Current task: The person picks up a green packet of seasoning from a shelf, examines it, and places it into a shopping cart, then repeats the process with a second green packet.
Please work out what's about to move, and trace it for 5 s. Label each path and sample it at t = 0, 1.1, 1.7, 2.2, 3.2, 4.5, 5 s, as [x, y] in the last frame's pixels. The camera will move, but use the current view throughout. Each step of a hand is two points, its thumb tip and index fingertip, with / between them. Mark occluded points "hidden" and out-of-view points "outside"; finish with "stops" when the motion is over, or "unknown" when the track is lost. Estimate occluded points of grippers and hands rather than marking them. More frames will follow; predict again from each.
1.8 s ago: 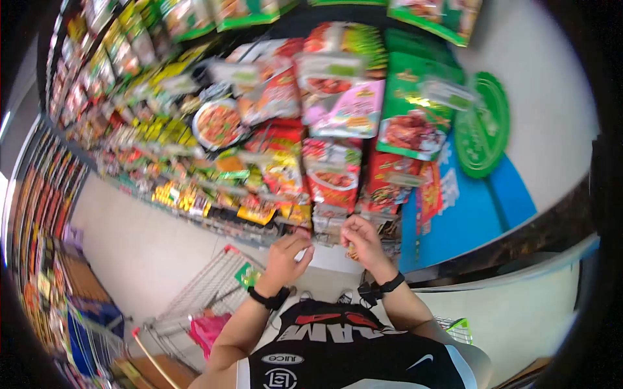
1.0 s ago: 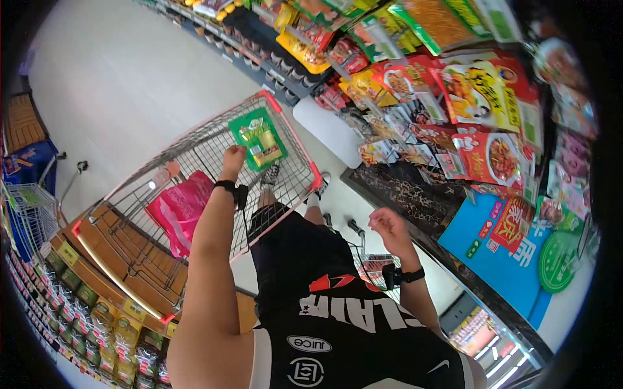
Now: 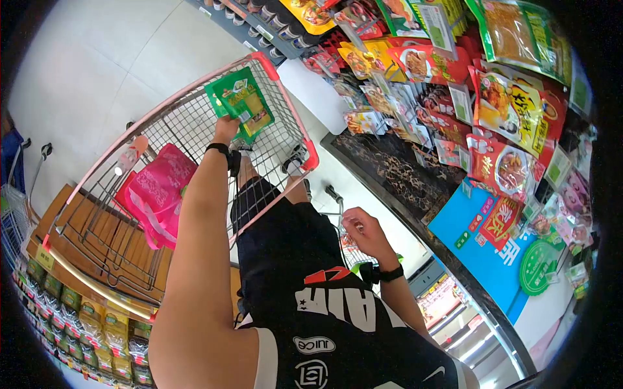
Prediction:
green seasoning packet: [237, 102] [447, 244] [483, 253] [485, 261] [493, 265] [516, 243] [529, 251]
clear plastic price tag holder: [560, 252] [560, 252] [560, 252] [560, 252] [560, 252] [554, 256] [556, 279]
left hand: [239, 119]/[237, 119] [410, 242]/[414, 236] [436, 261]/[439, 250] [448, 269]/[453, 259] [474, 269]/[477, 262] [540, 286]/[551, 280] [536, 307]/[557, 300]
right hand: [344, 223]/[345, 216] [412, 231]/[429, 214] [453, 246]/[456, 225] [460, 257]/[464, 238] [471, 270]/[475, 256] [492, 250]/[496, 241] [506, 259]/[511, 247]

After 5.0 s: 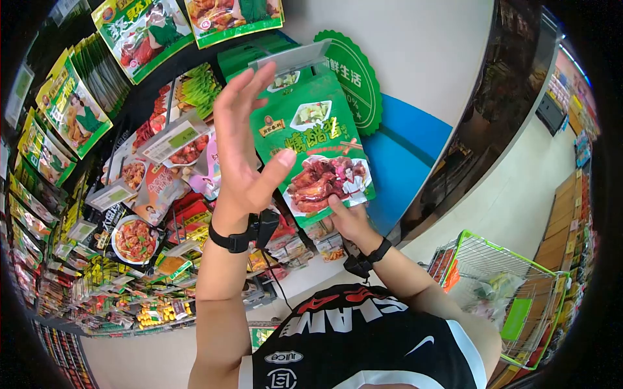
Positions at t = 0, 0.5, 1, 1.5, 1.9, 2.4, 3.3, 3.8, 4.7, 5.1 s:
green seasoning packet: [313, 148] [310, 140] [308, 138] [307, 138] [289, 126] [276, 131] [269, 142] stops
green seasoning packet: [262, 338] [262, 338] [262, 338] [262, 338] [262, 338] [262, 338] [262, 338] [272, 336] [275, 335] [263, 332]
clear plastic price tag holder: [290, 57] [289, 58] [288, 61] [297, 79] [289, 82] stops
left hand: [293, 152]/[248, 70] [301, 155]/[267, 79] [304, 159]/[272, 84] [316, 171]/[295, 104] [270, 250]/[262, 236] [182, 315]/[184, 315] [267, 349]/[271, 349] [282, 342]/[278, 348] [284, 339]/[286, 344] [270, 330]/[272, 330]
right hand: [331, 198]/[328, 178] [327, 189]/[326, 166] [325, 183]/[324, 158] [322, 174]/[322, 150] [305, 151]/[303, 137] [298, 172]/[285, 162] [247, 300]/[241, 296] [270, 321]/[265, 315] [283, 321]/[280, 315] [288, 323]/[284, 316]

